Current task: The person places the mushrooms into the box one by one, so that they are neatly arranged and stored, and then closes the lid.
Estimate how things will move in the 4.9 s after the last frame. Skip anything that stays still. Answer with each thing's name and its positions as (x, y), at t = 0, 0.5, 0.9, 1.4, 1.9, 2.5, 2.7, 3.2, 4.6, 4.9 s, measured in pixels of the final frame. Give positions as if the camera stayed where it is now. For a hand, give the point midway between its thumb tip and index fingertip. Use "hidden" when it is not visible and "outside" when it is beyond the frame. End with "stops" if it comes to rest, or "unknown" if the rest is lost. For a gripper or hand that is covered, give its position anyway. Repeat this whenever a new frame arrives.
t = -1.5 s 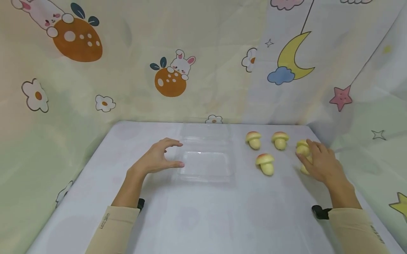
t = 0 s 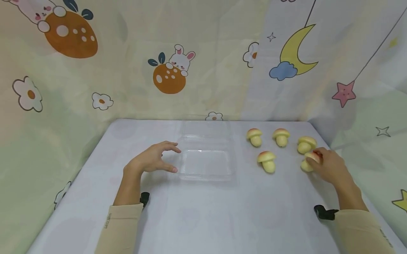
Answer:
yellow toy mushroom with reddish cap: (310, 162) (303, 149) (289, 146) (274, 140) (252, 135) (228, 136) (223, 135) (208, 138) (190, 151) (191, 153)
right hand: (314, 155) (307, 141) (292, 139) (276, 134) (253, 129) (228, 131) (222, 131) (207, 135) (188, 149) (188, 148)

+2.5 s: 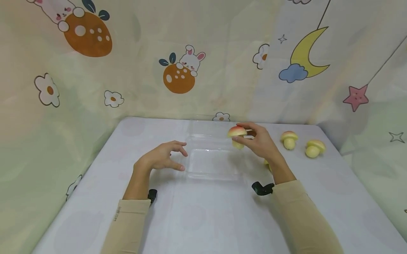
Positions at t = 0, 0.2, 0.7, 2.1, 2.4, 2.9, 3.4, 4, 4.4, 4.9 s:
yellow toy mushroom with reddish cap: (237, 136) (232, 134) (217, 137) (198, 150) stops
right hand: (236, 132) (230, 131) (215, 134) (196, 148) (196, 147) (199, 147) (205, 146) (219, 145) (233, 144) (247, 147)

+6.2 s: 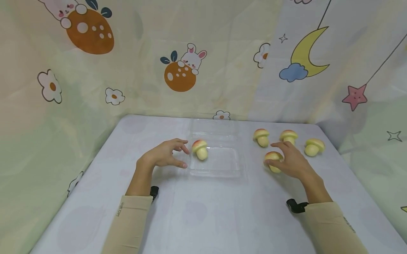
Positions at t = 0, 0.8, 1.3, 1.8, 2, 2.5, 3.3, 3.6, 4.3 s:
yellow toy mushroom with reddish cap: (273, 162) (273, 160) (271, 156) (266, 148) (262, 146) (252, 137) (230, 137) (223, 138) (214, 146)
right hand: (271, 154) (274, 156) (273, 155) (269, 148) (265, 146) (254, 136) (229, 136) (223, 138) (215, 146)

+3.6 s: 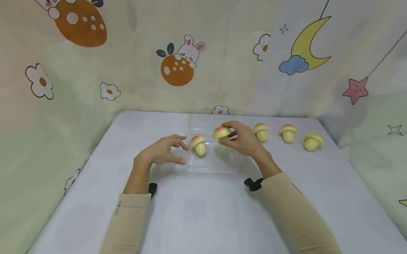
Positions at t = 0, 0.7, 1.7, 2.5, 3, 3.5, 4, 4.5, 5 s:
yellow toy mushroom with reddish cap: (223, 135) (214, 143) stops
right hand: (222, 134) (214, 142) (211, 141) (222, 136) (233, 134) (245, 132) (254, 131) (261, 130) (262, 131)

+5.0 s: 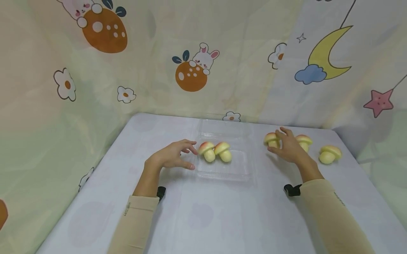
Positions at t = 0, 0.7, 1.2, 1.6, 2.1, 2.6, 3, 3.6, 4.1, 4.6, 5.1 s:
yellow toy mushroom with reddish cap: (272, 140) (269, 142) (268, 145) (267, 143) (263, 137) (255, 137) (247, 141) (241, 146) (241, 150) (239, 153) (239, 153)
right hand: (275, 139) (271, 143) (270, 144) (269, 142) (266, 136) (256, 135) (249, 141) (242, 146) (241, 149) (239, 152) (238, 150)

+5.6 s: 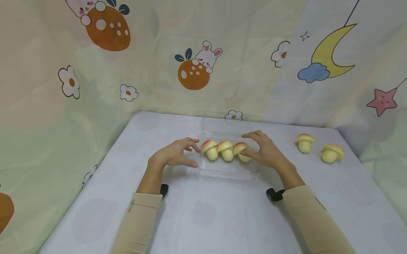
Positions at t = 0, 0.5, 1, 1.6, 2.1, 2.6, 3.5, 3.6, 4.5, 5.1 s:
yellow toy mushroom with reddish cap: (305, 143) (305, 143) (305, 143) (305, 143) (305, 143) (305, 143) (299, 143) (298, 144) (287, 144) (278, 141)
right hand: (243, 146) (253, 140) (262, 138) (282, 137) (290, 139) (297, 140) (298, 143) (297, 144) (286, 143) (277, 141)

